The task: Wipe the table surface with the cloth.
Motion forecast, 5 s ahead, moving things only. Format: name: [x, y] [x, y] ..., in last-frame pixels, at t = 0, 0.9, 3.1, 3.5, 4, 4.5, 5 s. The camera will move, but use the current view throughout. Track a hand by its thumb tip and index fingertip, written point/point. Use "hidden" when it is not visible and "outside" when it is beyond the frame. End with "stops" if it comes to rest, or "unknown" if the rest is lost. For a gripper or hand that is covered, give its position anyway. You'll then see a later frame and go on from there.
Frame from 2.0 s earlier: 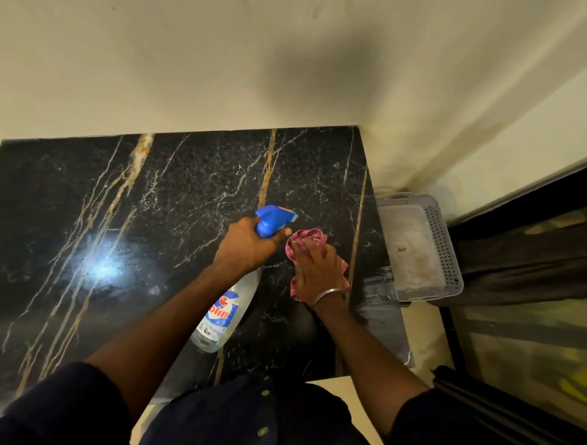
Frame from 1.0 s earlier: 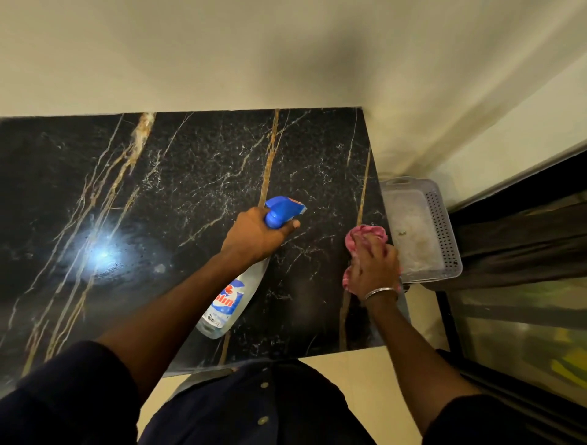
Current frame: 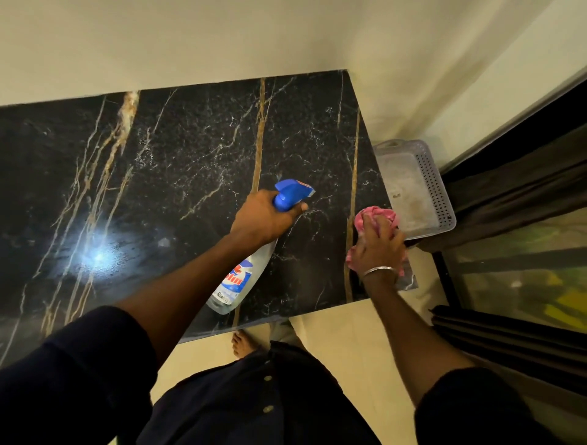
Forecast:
Colin spray bottle with blue nozzle: [253, 253] [251, 266] [278, 221] [294, 225] [290, 202] [286, 179] [287, 204]
pink checked cloth: [376, 237] [346, 273] [369, 198] [389, 252] [365, 168] [357, 155] [388, 257]
left hand: [305, 203]/[290, 203] [309, 218]/[290, 221] [341, 176]/[324, 182] [353, 177]/[337, 185] [339, 153]/[326, 163] [331, 127]/[319, 137] [334, 151]/[324, 159]
right hand: [359, 246]/[368, 222] [330, 280]/[337, 256] [353, 193]/[358, 190] [374, 265]/[384, 237] [349, 182]/[354, 155] [345, 166]/[347, 141] [378, 270]/[381, 243]

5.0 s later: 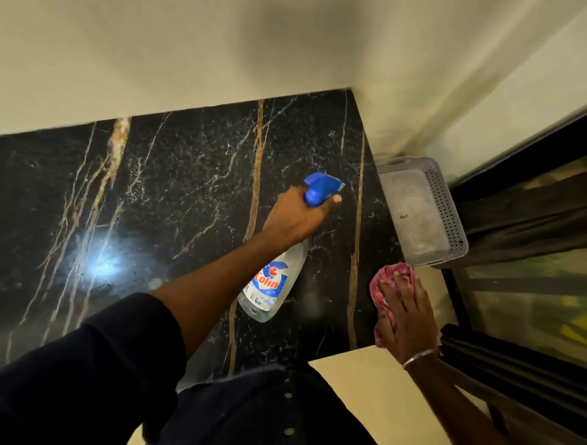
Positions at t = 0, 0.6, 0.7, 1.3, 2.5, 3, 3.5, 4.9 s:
Colin spray bottle with blue nozzle: [284, 252] [286, 218] [285, 208] [271, 171] [11, 181] outside [57, 187] [32, 197]
pink checked cloth: [394, 298] [355, 174] [348, 155] [340, 107] [84, 137] [110, 137] [135, 136] [112, 138]
left hand: [336, 196]/[325, 201] [331, 159]/[320, 163] [328, 148]/[317, 157] [312, 110]/[301, 121] [27, 115]/[20, 122] outside [72, 119]/[69, 132] [47, 130]/[45, 138]
right hand: [384, 313]/[387, 281] [339, 188]/[339, 162] [333, 166]/[335, 143] [325, 117]/[330, 95] [51, 146]/[63, 123] unknown

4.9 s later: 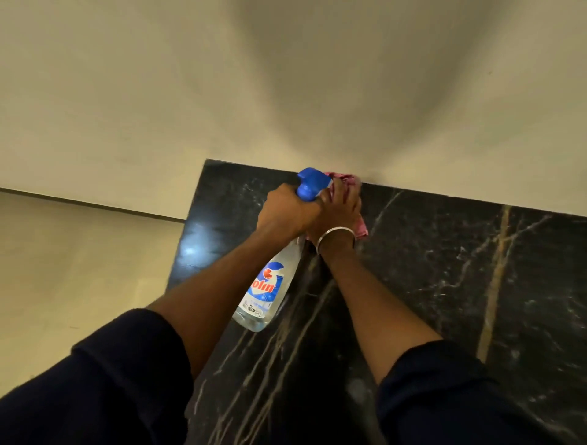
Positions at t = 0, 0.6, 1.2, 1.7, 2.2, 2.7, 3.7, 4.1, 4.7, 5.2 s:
Colin spray bottle with blue nozzle: [278, 257] [181, 247] [131, 352] [102, 443] [107, 421] [132, 341] [119, 411] [129, 437] outside outside
pink checked cloth: [341, 202] [222, 179] [201, 290] [165, 434] [188, 320] [219, 199] [175, 415] [182, 444] outside outside
left hand: [321, 197]/[307, 200] [213, 183]/[201, 187] [163, 274]/[156, 279] [132, 349]/[131, 352] [142, 329]/[133, 341] [163, 265]/[155, 272] [160, 329]/[155, 332] [176, 351]/[165, 355] [334, 436]/[315, 425] outside
right hand: [312, 213]/[324, 187] [215, 194]/[230, 165] [166, 320]/[168, 279] outside/[89, 437] [155, 343]/[160, 307] [202, 215]/[204, 183] outside/[152, 391] outside/[161, 415] outside/[350, 443] outside

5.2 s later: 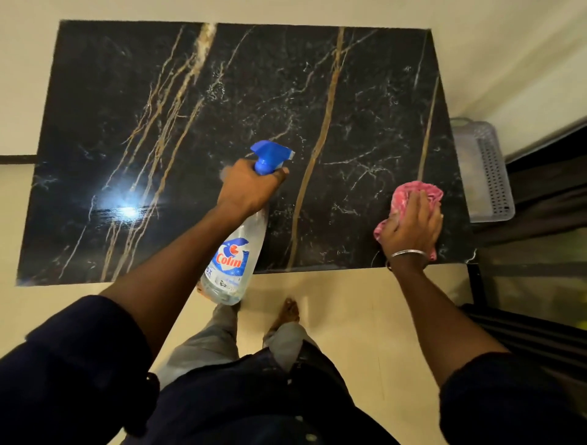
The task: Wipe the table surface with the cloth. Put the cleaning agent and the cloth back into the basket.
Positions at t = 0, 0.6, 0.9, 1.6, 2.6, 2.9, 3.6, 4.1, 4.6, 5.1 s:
Colin spray bottle with blue nozzle: [243, 229] [220, 216] [177, 217] [212, 210] [151, 123] [141, 100] [216, 71] [472, 46] [561, 85] [503, 129]
pink checked cloth: [411, 216] [353, 217] [235, 219] [367, 230] [222, 125] [202, 141] [332, 107] [503, 104] [505, 150] [471, 178]
left hand: [282, 169]/[275, 176] [256, 151]/[248, 157] [210, 149]/[203, 156] [248, 145]/[241, 150] [185, 60]/[175, 68] [167, 28]/[165, 47] outside/[248, 10] outside outside/[580, 72] [521, 126]/[500, 135]
right hand: [394, 219]/[413, 198] [336, 216]/[355, 196] [192, 240]/[220, 202] [352, 238]/[362, 214] [188, 128]/[194, 107] [185, 130]/[180, 111] [336, 91]/[331, 98] [519, 88]/[507, 98] [514, 150]/[511, 151] [484, 181]/[483, 185]

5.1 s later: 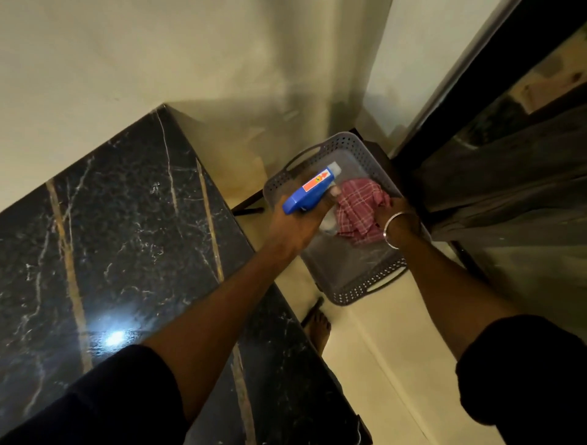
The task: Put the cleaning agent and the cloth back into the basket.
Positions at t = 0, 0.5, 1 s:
left hand: [336, 193]/[322, 208] [337, 208]/[316, 191] [352, 254]/[302, 195]
right hand: [377, 210]/[381, 209] [375, 214]/[391, 210] [385, 219]/[401, 214]

